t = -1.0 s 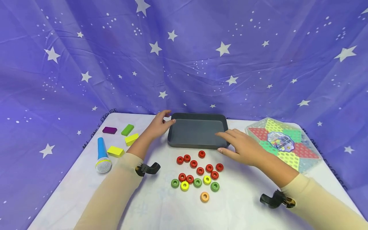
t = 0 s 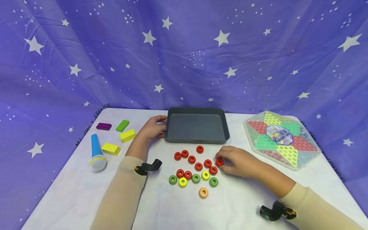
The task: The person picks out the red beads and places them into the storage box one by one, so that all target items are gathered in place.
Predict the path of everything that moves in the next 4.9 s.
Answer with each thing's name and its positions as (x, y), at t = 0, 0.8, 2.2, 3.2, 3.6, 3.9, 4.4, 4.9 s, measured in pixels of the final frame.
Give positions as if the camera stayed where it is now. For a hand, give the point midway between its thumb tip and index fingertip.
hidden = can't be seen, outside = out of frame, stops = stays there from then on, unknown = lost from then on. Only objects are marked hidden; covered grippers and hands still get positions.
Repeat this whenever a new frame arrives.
red bead: (219, 162) (221, 121) (210, 116) stops
red bead: (213, 170) (213, 170) (213, 170) (213, 170) (213, 171) (217, 166) (218, 139) (208, 118)
right hand: (220, 165) (224, 124) (213, 116) (218, 169) (216, 174) (219, 169) (221, 142) (210, 119)

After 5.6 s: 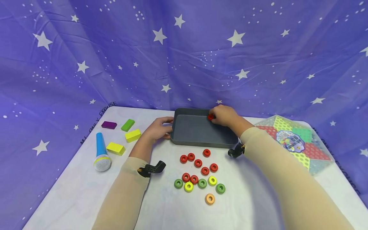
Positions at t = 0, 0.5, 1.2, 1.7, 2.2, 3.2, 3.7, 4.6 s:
red bead: (214, 167) (214, 167) (214, 167) (214, 168) (220, 132) (206, 114) (203, 118) (204, 118)
right hand: (214, 120) (214, 118) (216, 148) (213, 172) (220, 135) (207, 116) (205, 120) (206, 138)

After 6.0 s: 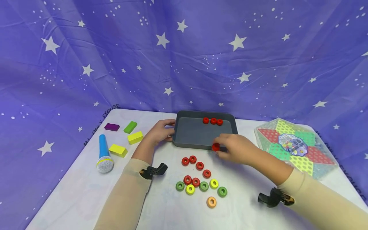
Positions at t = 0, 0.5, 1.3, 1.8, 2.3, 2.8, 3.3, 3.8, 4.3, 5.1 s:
red bead: (216, 147) (213, 125) (199, 118) stops
red bead: (206, 174) (206, 174) (206, 174) (206, 174) (206, 174) (206, 174) (207, 174) (208, 173) (214, 154) (197, 116)
right hand: (217, 151) (215, 127) (199, 120) (201, 121) (210, 116) (214, 159) (207, 178) (209, 177) (215, 158) (199, 119)

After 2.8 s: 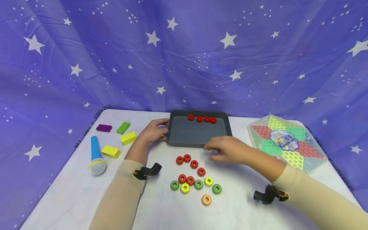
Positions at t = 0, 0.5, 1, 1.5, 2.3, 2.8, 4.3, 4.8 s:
red bead: (201, 172) (201, 173) (202, 172) (208, 152) (190, 115) (183, 114) (183, 118) (183, 118)
right hand: (208, 157) (201, 177) (203, 176) (209, 156) (192, 118) (183, 116) (193, 138) (193, 171)

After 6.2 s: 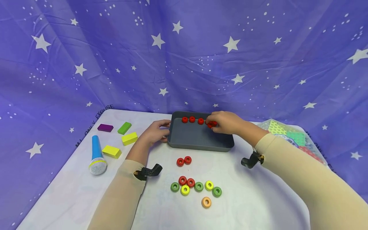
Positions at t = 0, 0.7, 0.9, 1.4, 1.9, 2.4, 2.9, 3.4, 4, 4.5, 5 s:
red bead: (188, 160) (188, 160) (188, 160) (188, 160) (188, 160) (191, 159) (202, 138) (205, 124) stops
right hand: (211, 127) (212, 127) (212, 126) (204, 131) (188, 164) (190, 164) (202, 142) (205, 126) (207, 127) (204, 129) (188, 158)

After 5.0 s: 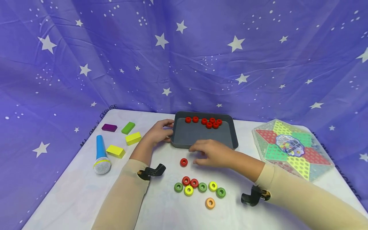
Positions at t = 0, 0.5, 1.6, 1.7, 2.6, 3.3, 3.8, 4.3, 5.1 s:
red bead: (184, 162) (184, 163) (200, 132) (201, 129) (202, 125) stops
red bead: (194, 183) (194, 183) (194, 183) (194, 183) (194, 183) (194, 183) (194, 183) (194, 183) (207, 138)
right hand: (192, 159) (183, 169) (200, 135) (201, 132) (203, 127) (200, 130) (193, 181) (195, 188) (208, 141)

